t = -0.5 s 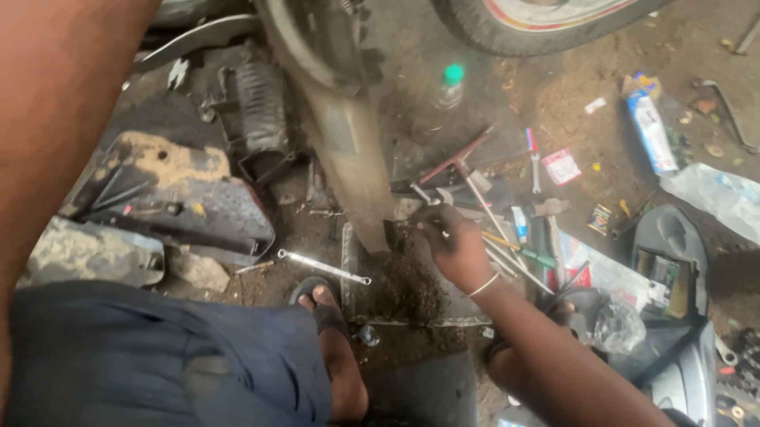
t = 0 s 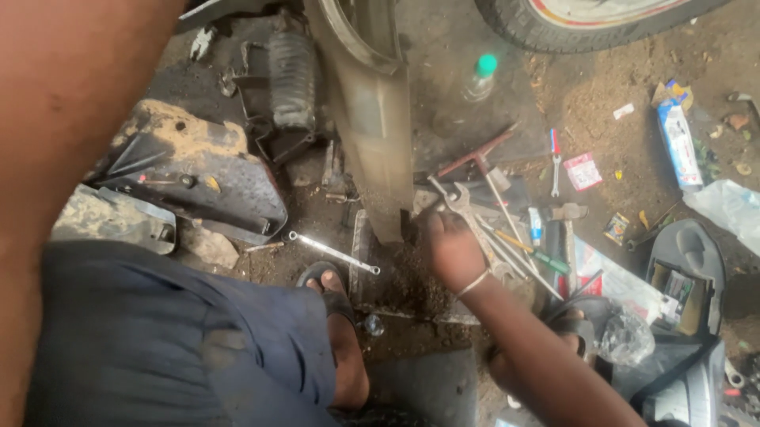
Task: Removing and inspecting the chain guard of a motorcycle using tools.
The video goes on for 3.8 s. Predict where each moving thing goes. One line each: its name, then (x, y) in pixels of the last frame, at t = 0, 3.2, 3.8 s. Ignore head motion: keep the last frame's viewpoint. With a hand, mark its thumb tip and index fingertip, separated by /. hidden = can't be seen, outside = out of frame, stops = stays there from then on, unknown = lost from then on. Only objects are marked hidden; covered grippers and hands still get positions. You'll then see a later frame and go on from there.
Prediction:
dirty silver chain guard: (370, 107) hidden (410, 11)
right hand: (436, 225)/(432, 215) (416, 271)/(412, 248) (420, 286)/(407, 266)

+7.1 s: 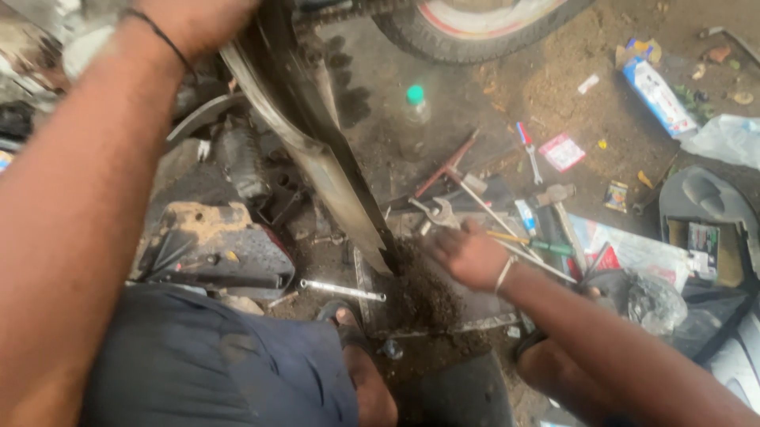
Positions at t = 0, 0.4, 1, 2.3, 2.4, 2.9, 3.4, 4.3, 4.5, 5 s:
dirty silver chain guard: hidden (312, 132) (311, 132) (285, 130) (293, 136) (302, 141) (288, 139) (292, 136) (288, 135) (289, 144)
scraper with orange handle: hidden hidden hidden (527, 207) (511, 227) (387, 159) (382, 80) (351, 54) (345, 34) (373, 187)
right hand: (450, 254)/(426, 238) (445, 250)/(419, 232) (441, 226)/(412, 208) (564, 235)/(548, 208) (558, 248)/(544, 222) (380, 181)/(381, 160) (377, 109)/(376, 83) (344, 69)/(331, 49) (327, 60)/(314, 39) (381, 189)/(355, 174)

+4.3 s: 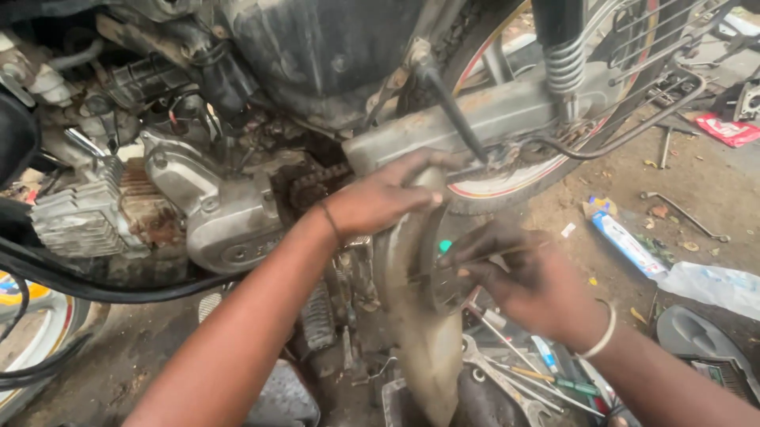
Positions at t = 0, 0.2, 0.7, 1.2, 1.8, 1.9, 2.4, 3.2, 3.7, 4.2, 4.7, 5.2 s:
dirty silver chain guard: (416, 311) (418, 313) (419, 320) (419, 322) (421, 324) (426, 326) (410, 319) (411, 311) (400, 301) (367, 292) (355, 287) (350, 286)
scraper with orange handle: (477, 260) (480, 251) (492, 360) (486, 386) (493, 383) (501, 353) (464, 371) (436, 372) (440, 374) (384, 324) (363, 307) (357, 310)
left hand: (442, 201)/(461, 165) (444, 204)/(467, 166) (435, 202)/(459, 167) (432, 203)/(462, 173) (436, 197)/(459, 167) (452, 194)/(469, 168) (443, 195)/(458, 172) (404, 193)/(430, 162) (380, 181)/(401, 151) (347, 177)/(356, 150) (346, 178)/(356, 154) (341, 177)/(355, 157)
right hand: (470, 269)/(463, 256) (464, 265)/(456, 253) (495, 360)/(479, 349) (478, 389)/(466, 366) (483, 382)/(466, 362) (486, 347)/(463, 327) (472, 400)/(447, 369) (446, 406)/(435, 356) (438, 392)/(435, 356) (391, 349)/(383, 318) (379, 336)/(370, 308) (365, 329)/(357, 298)

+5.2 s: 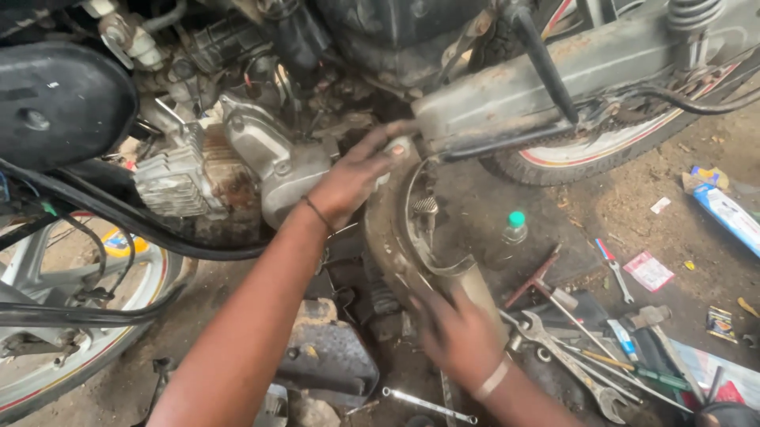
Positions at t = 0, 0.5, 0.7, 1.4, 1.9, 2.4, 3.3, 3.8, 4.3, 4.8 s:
dirty silver chain guard: (410, 267) (400, 262) (393, 253) (410, 271) (406, 252) (404, 256) (391, 242) (389, 241) (390, 249) (401, 263)
scraper with orange handle: (416, 291) (404, 277) (389, 254) (403, 275) (399, 259) (405, 254) (402, 230) (402, 233) (404, 243) (418, 275)
left hand: (403, 151)/(418, 128) (399, 147)/(415, 130) (392, 142)/(412, 129) (383, 134)/(410, 128) (389, 140)/(411, 131) (393, 148)/(410, 133) stops
right hand: (423, 310)/(416, 278) (410, 298)/(402, 265) (405, 294)/(398, 265) (411, 299)/(409, 273) (406, 279)/(406, 260) (407, 274)/(406, 255) (408, 259)/(407, 240) (412, 259)/(410, 238) (414, 263)/(412, 244) (416, 283)/(413, 262)

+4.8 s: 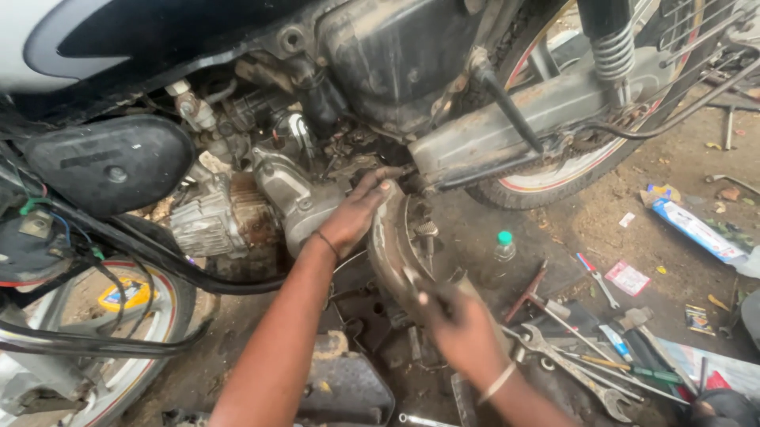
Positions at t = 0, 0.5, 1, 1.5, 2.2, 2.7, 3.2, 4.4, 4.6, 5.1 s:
dirty silver chain guard: (404, 279) (412, 284) (423, 293) (431, 297) stops
scraper with orange handle: (420, 285) (430, 295) (451, 308) (472, 343) (477, 354) (444, 331) (465, 353) (499, 385) (484, 370) (493, 387)
left hand: (388, 183)/(401, 173) (387, 179)/(395, 168) (390, 183)/(399, 172) (389, 188)/(400, 173) (392, 189)/(400, 173) (392, 189)/(399, 176) (391, 190)/(399, 178) (386, 191)/(393, 176) (387, 189)/(384, 173) (390, 193)/(396, 179)
right hand: (420, 290)/(415, 274) (433, 307)/(428, 291) (454, 323)/(447, 301) (486, 363)/(472, 342) (486, 372)/(472, 345) (461, 351)/(448, 327) (469, 374)/(457, 349) (501, 392)/(492, 373) (491, 381)/(481, 360) (508, 408)/(495, 383)

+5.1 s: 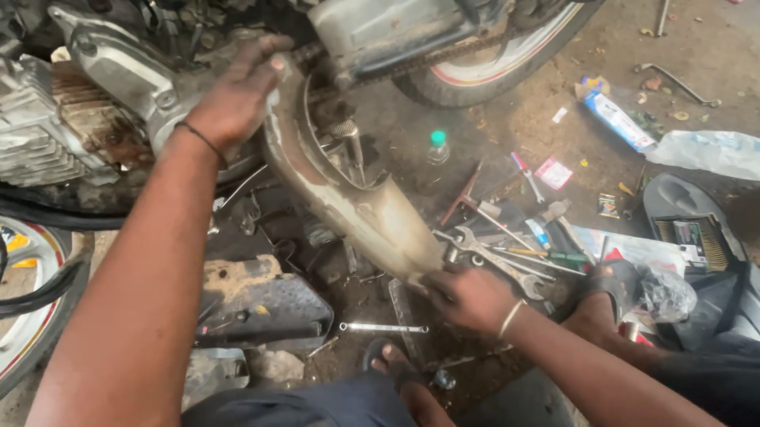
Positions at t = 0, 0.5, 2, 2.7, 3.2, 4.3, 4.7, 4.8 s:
dirty silver chain guard: (347, 204) (354, 209) (354, 207) (356, 205) (354, 207) (361, 203) stops
scraper with orange handle: (424, 283) (455, 300) (430, 290) (429, 293) (432, 296) (461, 307) (457, 306) (442, 296)
left hand: (278, 64)/(287, 45) (285, 71)/(293, 47) (280, 77)/(290, 52) (284, 80)/(298, 51) (279, 81)/(292, 51) (292, 80)/(302, 50) (307, 84)/(316, 60) (311, 84)/(320, 60)
right hand: (437, 301)/(426, 280) (452, 318)/(449, 299) (430, 308)/(427, 300) (436, 304)/(433, 297) (437, 306)/(432, 300) (454, 306)/(450, 301) (455, 305)/(450, 303) (446, 303)/(445, 300)

